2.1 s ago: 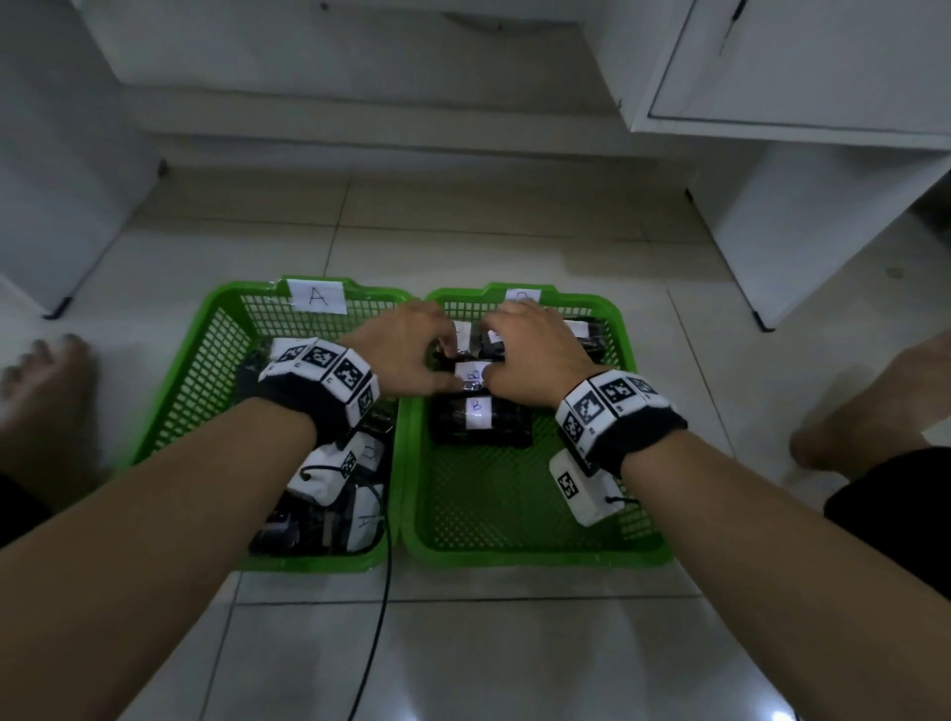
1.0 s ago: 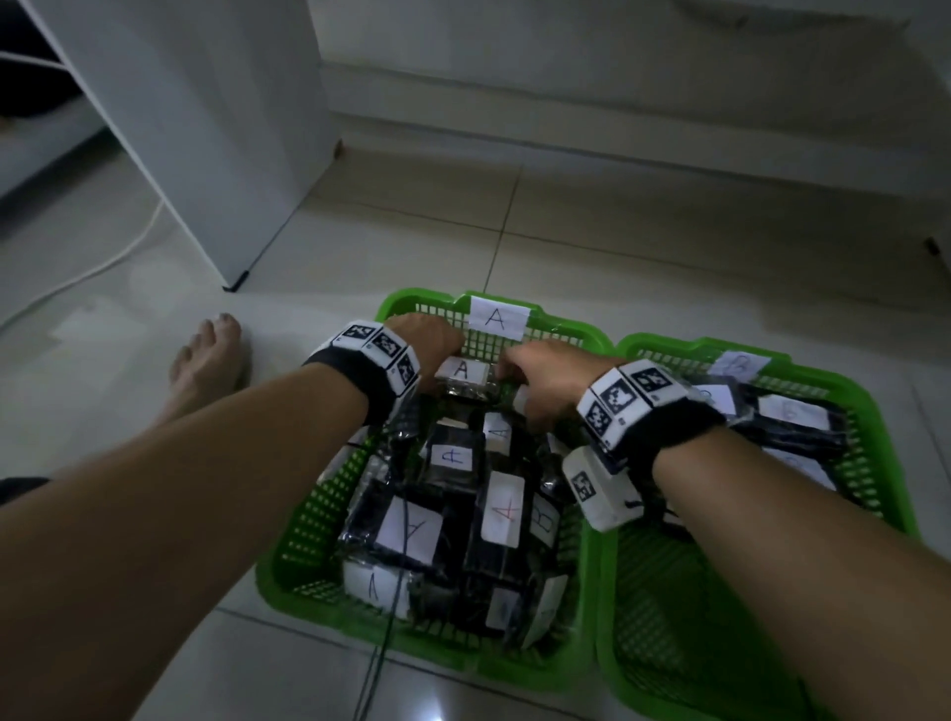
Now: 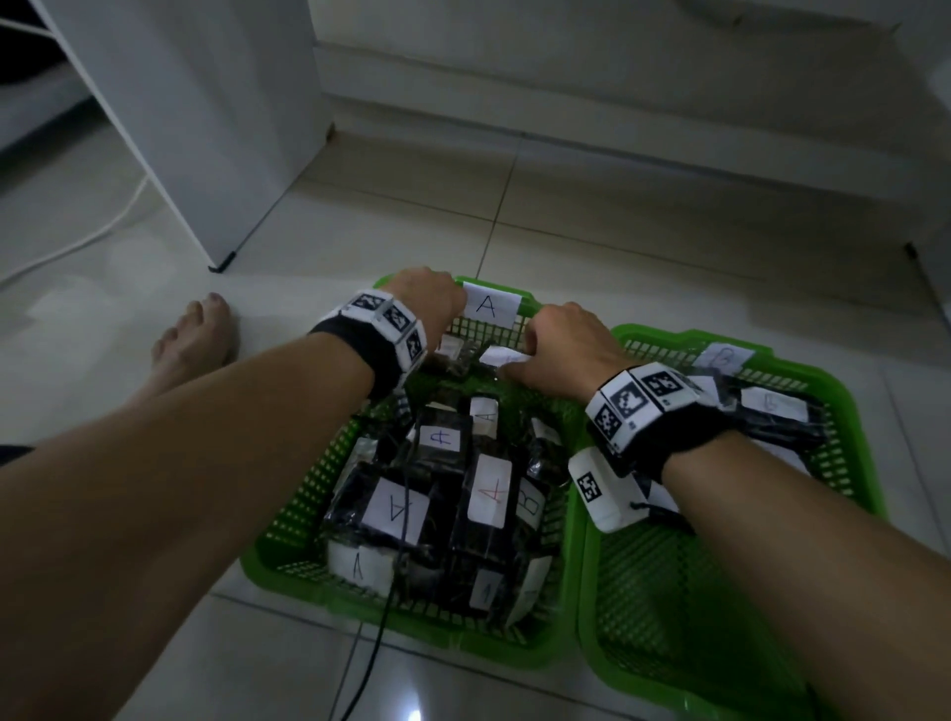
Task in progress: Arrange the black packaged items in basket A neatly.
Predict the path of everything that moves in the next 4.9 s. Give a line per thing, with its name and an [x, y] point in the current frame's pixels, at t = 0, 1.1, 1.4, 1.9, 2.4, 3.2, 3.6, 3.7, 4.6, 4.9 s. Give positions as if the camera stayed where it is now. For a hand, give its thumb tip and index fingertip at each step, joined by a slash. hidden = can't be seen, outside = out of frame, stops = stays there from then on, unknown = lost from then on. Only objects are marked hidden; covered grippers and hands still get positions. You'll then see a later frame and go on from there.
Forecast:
black package with B label: [529, 502] [529, 502] [529, 502] [529, 502] [529, 502] [582, 440] [574, 374] [562, 353] [517, 342] [501, 344]
long black package with red A label: [489, 492] [471, 518] [468, 511] [466, 535] stops
long black package with small blue A label: hidden hidden hidden [537, 411] [478, 383] [456, 403] [459, 401] [477, 412] hidden hidden
left hand: [439, 332]/[438, 318] [377, 344]/[418, 357] [405, 387]/[423, 401] [499, 449]/[518, 415] [460, 400]/[476, 397] [441, 386]/[438, 403] [458, 372]/[445, 389] [465, 381]/[449, 392] [438, 398]/[452, 374] [445, 386]/[450, 363]
right hand: [493, 369]/[535, 363] [531, 489]/[497, 467] [548, 467]/[503, 428] [551, 400]/[540, 385] [538, 489]/[526, 418] [595, 432]/[588, 379] [559, 391]/[596, 363] [547, 375]/[585, 359] [543, 372]/[566, 338] [530, 389]/[549, 349]

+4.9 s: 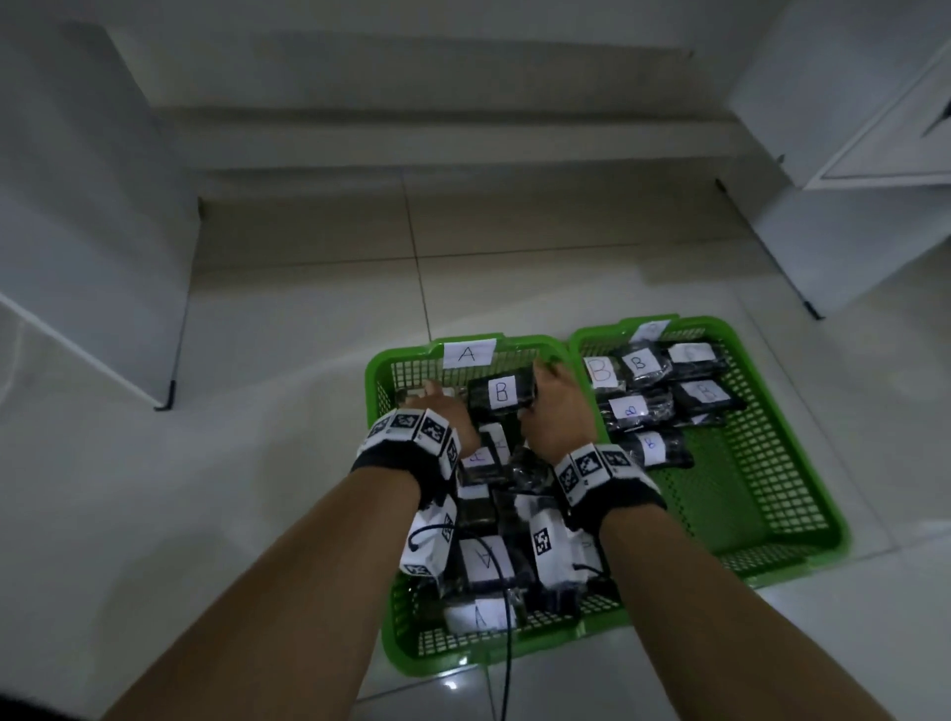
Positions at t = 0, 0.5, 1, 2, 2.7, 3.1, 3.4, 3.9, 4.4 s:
black package with B label: [502, 391] [514, 406] [518, 424] stops
wide black package with large A label: [484, 559] [484, 559] [488, 560] [503, 430] [557, 423] [555, 422] [549, 426] [498, 393] [472, 411]
small square black package with blue A label: [478, 459] [478, 459] [478, 459] hidden [488, 470] [515, 477] [532, 478] stops
left hand: [462, 439]/[448, 413] [461, 439]/[461, 441] [496, 562]/[454, 552] [489, 450]/[473, 441] [477, 489]/[467, 462] [493, 505]/[494, 460] [502, 493]/[499, 473] [502, 508]/[499, 449] [502, 518]/[505, 458]
right hand: [529, 413]/[529, 374] [533, 434]/[528, 415] [525, 559]/[509, 542] [519, 459]/[522, 449] [579, 435]/[578, 426] [580, 436]/[578, 427] [570, 436]/[569, 435] [516, 385]/[524, 404] [488, 401]/[489, 391]

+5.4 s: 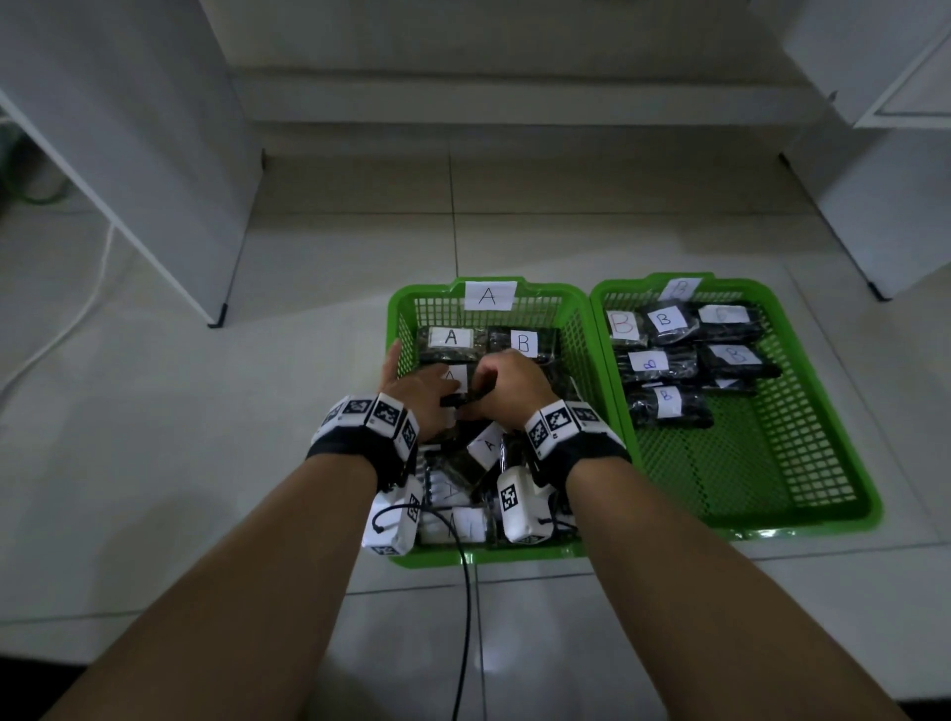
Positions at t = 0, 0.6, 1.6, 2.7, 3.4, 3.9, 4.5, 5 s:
small square black package with blue A label: hidden hidden [533, 416] [503, 413] hidden hidden [525, 378] [531, 402]
long black package with small blue A label: hidden hidden hidden [473, 392] [471, 381] [464, 364] [466, 394] [469, 381]
left hand: [461, 407]/[461, 387] [448, 418]/[463, 386] [503, 427]/[496, 409] [479, 392]/[466, 395] [465, 374]/[467, 383] [455, 349]/[459, 363] [459, 411]/[458, 395] [467, 450]/[480, 429]
right hand: [457, 413]/[477, 396] [466, 450]/[474, 432] [555, 406]/[549, 392] [530, 437]/[523, 400] [484, 438]/[488, 419] [474, 417]/[479, 408] [539, 374]/[532, 389] [541, 400]/[534, 411]

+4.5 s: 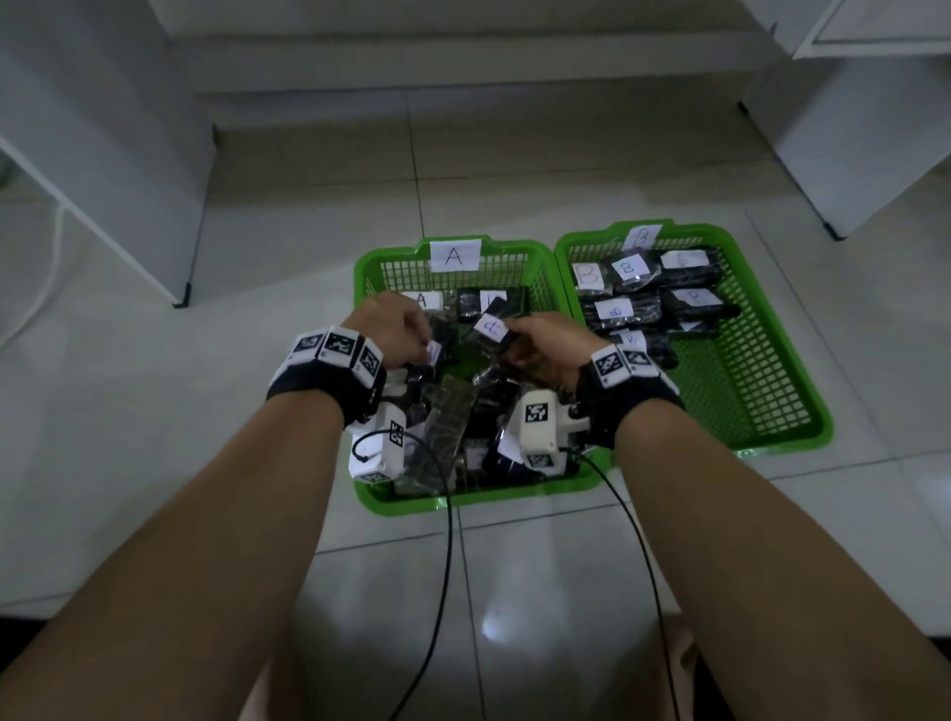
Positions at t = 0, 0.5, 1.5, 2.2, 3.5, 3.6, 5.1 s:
small square black package with blue A label: [492, 332] [498, 352] [530, 308] [477, 347] [451, 377] [453, 374] [370, 307]
slim black package with long A label: hidden hidden [445, 298] [423, 361] hidden hidden [422, 327]
long black package with small blue A label: [435, 351] [438, 337] hidden hidden hidden hidden [404, 366]
left hand: [430, 368]/[428, 353] [440, 405]/[452, 385] [455, 331]/[442, 319] [436, 322]/[429, 338] [456, 349]/[456, 355] [450, 348]/[461, 346] [342, 297]/[358, 297]
right hand: [506, 327]/[500, 342] [509, 351]/[503, 362] [543, 308]/[548, 293] [497, 353]/[500, 336] [529, 332]/[524, 341] [525, 333]/[524, 340] [440, 394]/[446, 397]

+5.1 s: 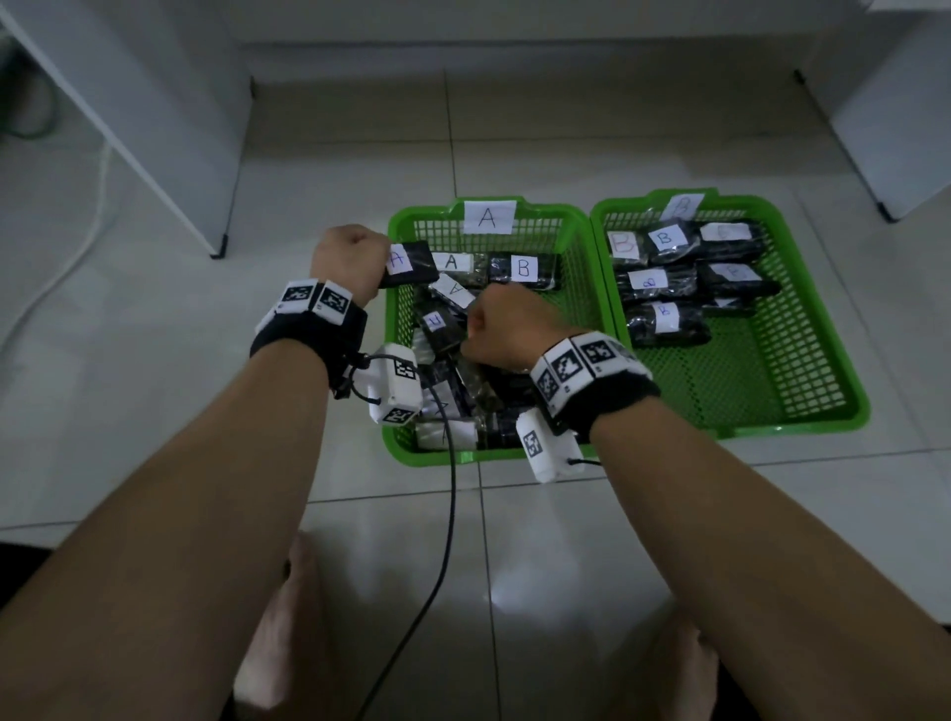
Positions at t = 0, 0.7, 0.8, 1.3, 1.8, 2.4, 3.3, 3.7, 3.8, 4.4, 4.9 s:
small square black package with blue A label: [404, 262] [391, 269] [389, 270] [386, 278] [378, 267] [419, 250] [472, 249] [503, 246] [506, 241] [511, 250] [535, 260]
small narrow package with white label: hidden hidden hidden hidden hidden [515, 277] [574, 256] [534, 232] [535, 218] [556, 248] [571, 259]
long black package with small blue A label: [435, 323] hidden hidden hidden hidden [499, 330] stops
left hand: [378, 249]/[393, 252] [363, 276]/[377, 268] [362, 277]/[375, 269] [365, 294]/[377, 279] [357, 286]/[369, 270] [396, 249]/[416, 236] [458, 241]/[462, 243] [489, 253]/[489, 253] [494, 250]/[495, 246] [493, 255]/[498, 236] [449, 296]/[463, 273]
right hand: [471, 351]/[476, 354] [463, 327]/[481, 317] [459, 324]/[469, 319] [427, 336]/[440, 323] [419, 336]/[433, 336] [523, 287]/[516, 251] [570, 247]/[565, 251] [492, 265]/[515, 247] [499, 262]/[518, 233] [527, 282]/[532, 247] [539, 294]/[560, 258]

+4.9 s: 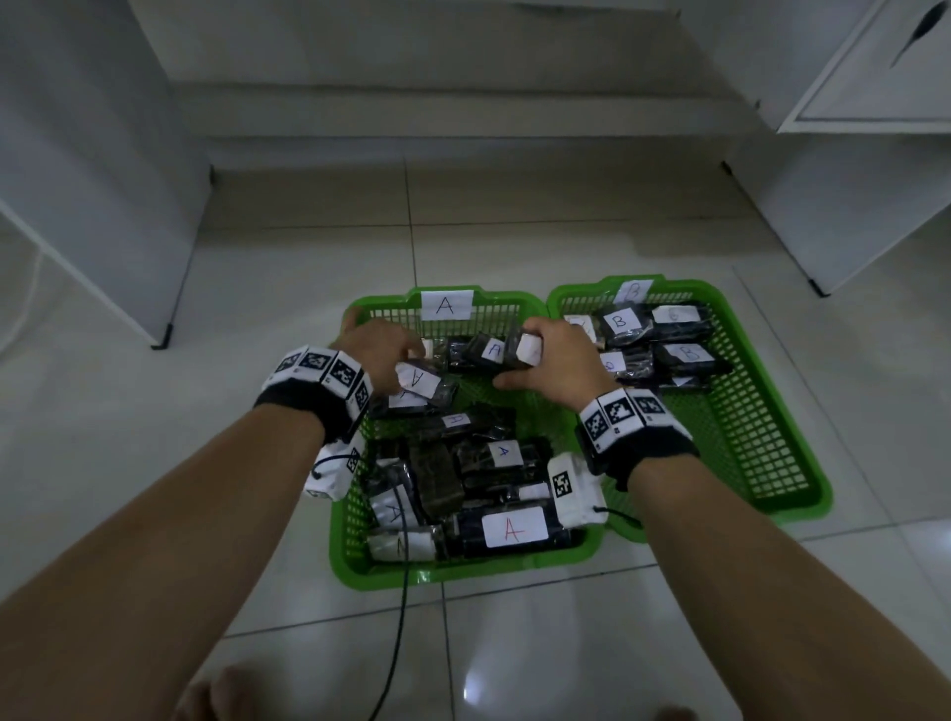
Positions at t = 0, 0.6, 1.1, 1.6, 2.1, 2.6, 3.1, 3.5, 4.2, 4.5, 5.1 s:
small square black package with blue A label: [490, 351] [489, 360] [468, 393] [466, 390] stops
slim black package with long A label: [419, 381] [410, 318] [407, 315] [371, 293] [389, 308] [403, 321] [406, 326] [408, 329] [423, 383] [424, 384] [420, 356]
small narrow package with white label: [526, 349] [516, 356] [475, 373] [436, 369] [466, 339] [515, 367] [512, 401] hidden hidden hidden hidden
long black package with small blue A label: [456, 422] [456, 422] [456, 422] [456, 422] [456, 422] [456, 422] [456, 422] [456, 422] [467, 437] [465, 443] [458, 428]
left hand: [404, 387]/[419, 361] [384, 321]/[398, 312] [384, 324]/[396, 313] [358, 317]/[376, 307] [370, 321]/[387, 309] [385, 323]/[404, 325] [386, 323]/[403, 328] [390, 325]/[407, 329] [417, 368]/[411, 375] [418, 368]/[413, 376] [407, 345]/[420, 340]
right hand: [496, 385]/[516, 348] [498, 397]/[502, 343] [484, 413]/[481, 378] [429, 408]/[431, 380] [436, 379]/[469, 362] [509, 368]/[531, 373] [516, 376]/[521, 377] [489, 431]/[478, 425] [489, 441]/[499, 438] [485, 450]/[480, 429] [460, 455]/[454, 425]

